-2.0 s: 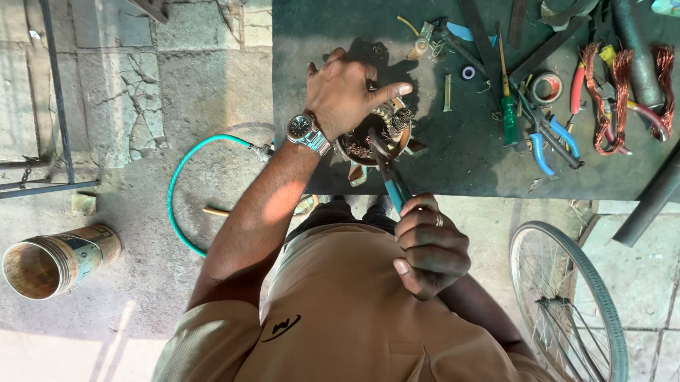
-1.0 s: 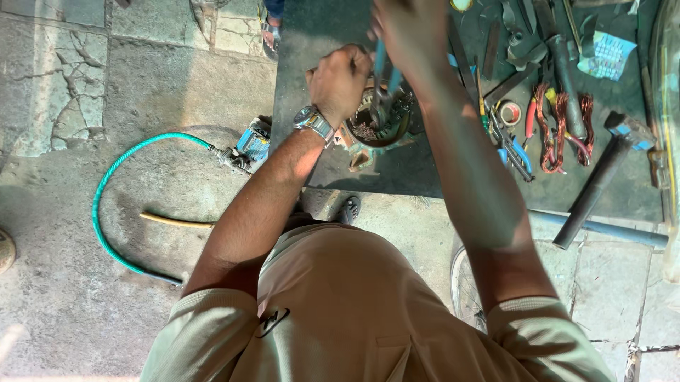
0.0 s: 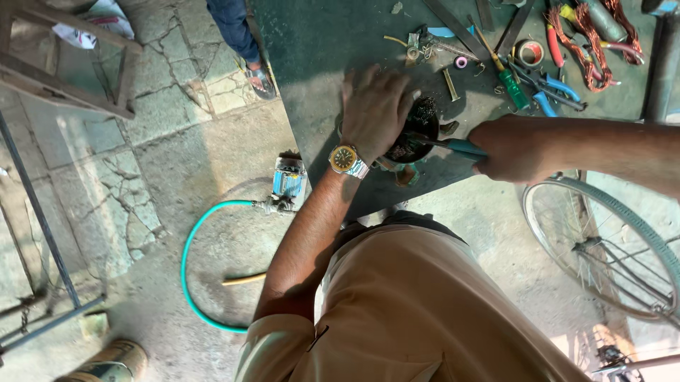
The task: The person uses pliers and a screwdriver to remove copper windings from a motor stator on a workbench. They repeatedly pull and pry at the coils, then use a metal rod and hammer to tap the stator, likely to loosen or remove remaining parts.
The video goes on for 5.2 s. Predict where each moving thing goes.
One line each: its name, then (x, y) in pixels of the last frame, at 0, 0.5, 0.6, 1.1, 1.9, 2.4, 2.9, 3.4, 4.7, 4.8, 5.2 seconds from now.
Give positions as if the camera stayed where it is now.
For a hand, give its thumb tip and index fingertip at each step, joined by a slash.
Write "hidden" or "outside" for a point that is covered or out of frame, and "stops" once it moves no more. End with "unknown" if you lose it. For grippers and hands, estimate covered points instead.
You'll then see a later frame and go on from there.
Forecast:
teal motor stator housing with copper windings: (409, 132) (408, 137) (410, 136) (404, 133) (401, 134) (401, 143) (396, 143) (404, 151) (404, 162) (404, 157) (400, 158)
large teal-handled pliers: (448, 145) (458, 166) (461, 167) (450, 166) (449, 167) (443, 179) (443, 186) (443, 196) (443, 207) (446, 204) (438, 204)
left hand: (417, 90)/(403, 84) (412, 91)/(404, 93) (413, 90)/(404, 92) (415, 90)/(409, 90) (414, 94)/(398, 93) (402, 84)/(382, 100) (405, 83)/(385, 100) (417, 94)/(394, 99) (410, 107)/(388, 122) (402, 105)/(379, 123) (391, 101)/(362, 127)
right hand: (475, 171)/(489, 166) (501, 200)/(472, 162) (499, 204)/(472, 161) (459, 203)/(457, 191) (468, 200)/(476, 190) (470, 221)/(455, 196) (475, 229)/(456, 184) (469, 237)/(454, 193) (461, 233)/(462, 200) (459, 236)/(451, 219) (459, 245)/(450, 234)

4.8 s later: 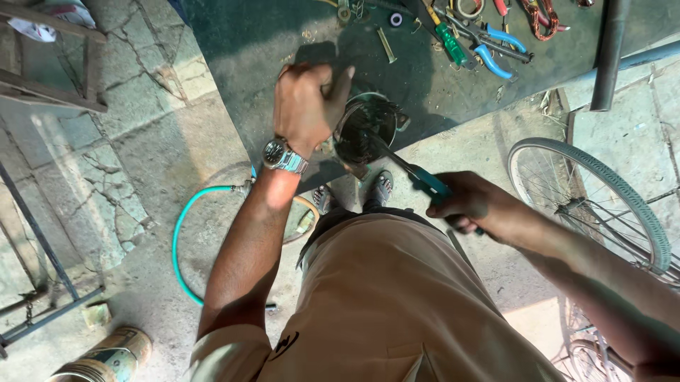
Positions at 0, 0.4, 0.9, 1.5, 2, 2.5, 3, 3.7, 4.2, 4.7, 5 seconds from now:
teal motor stator housing with copper windings: (364, 128) (362, 129) (357, 127) (372, 138) (359, 138) (359, 116) (329, 91) (337, 81) stops
large teal-handled pliers: (418, 176) (411, 173) (405, 178) (431, 195) (409, 190) (404, 169) (476, 110) (481, 98) (497, 89) (507, 63) (529, 64)
left hand: (350, 69)/(328, 92) (341, 66)/(313, 99) (339, 54)/(314, 90) (361, 78)/(330, 103) (349, 77)/(320, 98) (331, 49)/(298, 73) (286, 59)/(271, 76) (383, 194)/(387, 178) (437, 161)/(440, 163) (439, 165)/(424, 151) (403, 137)/(369, 114)
right hand: (431, 210)/(425, 192) (433, 219)/(426, 208) (429, 220)/(419, 193) (432, 219)/(409, 201) (435, 225)/(416, 185) (427, 223)/(405, 186) (451, 153)/(444, 131) (444, 147)/(437, 123) (439, 159)/(427, 146) (482, 126)/(469, 99) (491, 118)/(484, 88)

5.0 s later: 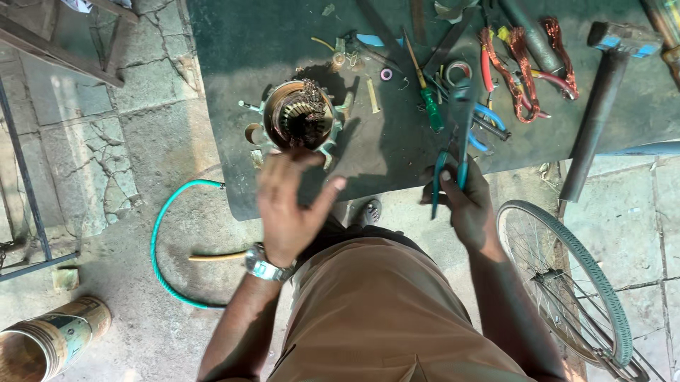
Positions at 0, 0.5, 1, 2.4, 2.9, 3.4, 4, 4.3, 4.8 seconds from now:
teal motor stator housing with copper windings: (300, 118) (292, 116) (292, 122) (294, 132) (296, 138) (296, 139) (297, 139) (293, 136) (295, 127)
large teal-handled pliers: (457, 143) (392, 123) (379, 96) stops
left hand: (346, 183)/(318, 157) (342, 153)/(296, 103) (332, 152)/(297, 103) (327, 173)/(310, 129) (327, 172)/(308, 135) (327, 172)/(307, 140) (329, 172)/(309, 147) (329, 171)/(311, 132) (337, 158)/(308, 96)
right hand: (442, 177)/(441, 148) (392, 157)/(402, 115) (324, 109)/(328, 86) (318, 143)/(313, 70) (312, 140)/(289, 81) (316, 145)/(290, 92) (314, 140)/(289, 93) (316, 138)/(300, 83) (339, 134)/(342, 96)

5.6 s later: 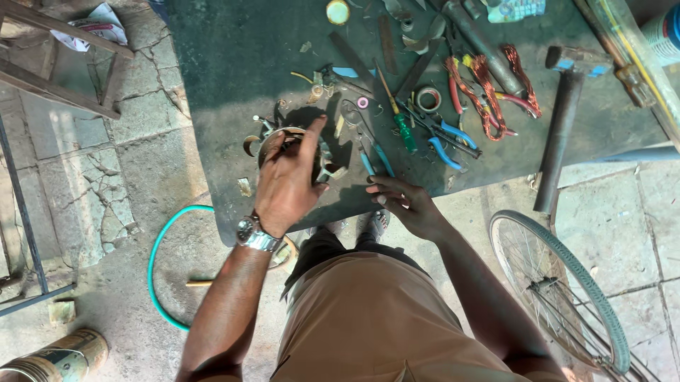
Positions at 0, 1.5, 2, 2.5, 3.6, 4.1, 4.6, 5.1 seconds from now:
teal motor stator housing with copper windings: (292, 156) hidden hidden hidden (236, 160) (275, 157) (277, 158) (283, 159)
right hand: (381, 198)/(373, 177) (375, 314)/(382, 300) (360, 323)/(367, 313) (355, 317)/(359, 301) (321, 180)/(312, 171) (289, 169)/(288, 114) (288, 164)/(291, 119) (339, 190)/(350, 181)

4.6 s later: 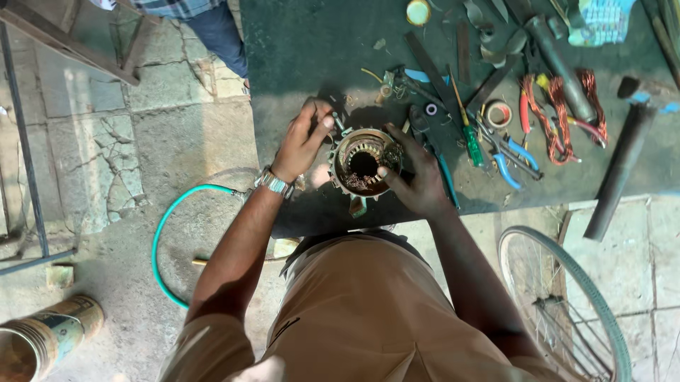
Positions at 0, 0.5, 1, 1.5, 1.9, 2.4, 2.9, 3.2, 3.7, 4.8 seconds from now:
teal motor stator housing with copper windings: (364, 163) (361, 162) (372, 177) (363, 194) (340, 137) (355, 120) (347, 118) (345, 117) (341, 117) (335, 113)
green-handled screwdriver: (466, 125) (466, 125) (466, 125) (466, 125) (466, 125) (466, 125) (466, 125) (466, 125) (466, 125) (444, 128)
long dark flat metal file: (431, 73) (431, 73) (431, 73) (431, 73) (431, 73) (432, 59) (450, 42) (451, 41) (446, 52) (446, 52)
left hand: (332, 122)/(330, 115) (331, 108)/(332, 126) (329, 150)/(322, 162) (335, 205)/(334, 201) (311, 156)/(303, 158) (383, 112)/(363, 115) (379, 118)/(357, 121) (376, 117)/(357, 120) (371, 121)/(356, 119) (327, 77)/(313, 78)
right hand: (379, 173)/(392, 130) (411, 200)/(423, 193) (385, 222)/(402, 204) (405, 177)/(402, 168) (436, 106)/(431, 94) (414, 96)/(417, 88) (415, 96)/(419, 89) (410, 93)/(416, 86) (390, 91)/(384, 75) (439, 127)/(458, 107)

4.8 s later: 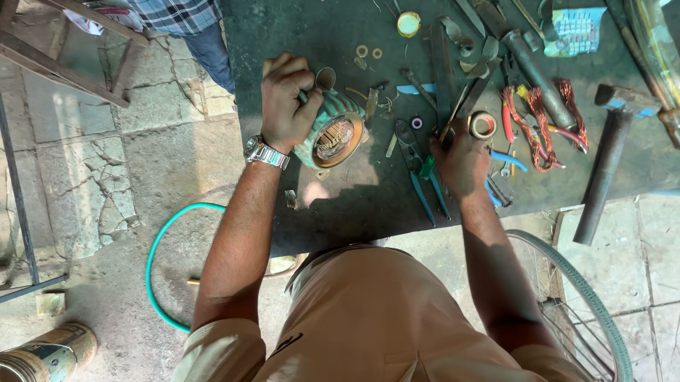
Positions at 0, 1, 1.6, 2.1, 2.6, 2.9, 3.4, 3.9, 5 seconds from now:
teal motor stator housing with copper windings: (330, 129) (338, 131) (339, 128) (342, 128) (342, 129) (345, 131) (342, 125) (340, 126) (331, 126)
green-handled screwdriver: (440, 143) (381, 180) (380, 150) (405, 146) (402, 165) (410, 158) (397, 152) (413, 149) (373, 154)
left hand: (321, 95)/(307, 96) (336, 99)/(318, 98) (336, 103)/(318, 102) (336, 103)/(319, 102) (335, 100)/(318, 99) (335, 100)/(317, 100) (334, 99)/(316, 99) (336, 105)/(315, 103) (316, 88)/(295, 91)
right hand: (433, 136)/(452, 116) (402, 178)/(383, 170) (403, 158)/(386, 149) (405, 158)/(390, 152) (410, 167)/(390, 160) (415, 165)/(395, 155) (403, 159)/(393, 156) (416, 155)/(402, 141) (410, 174)/(390, 148)

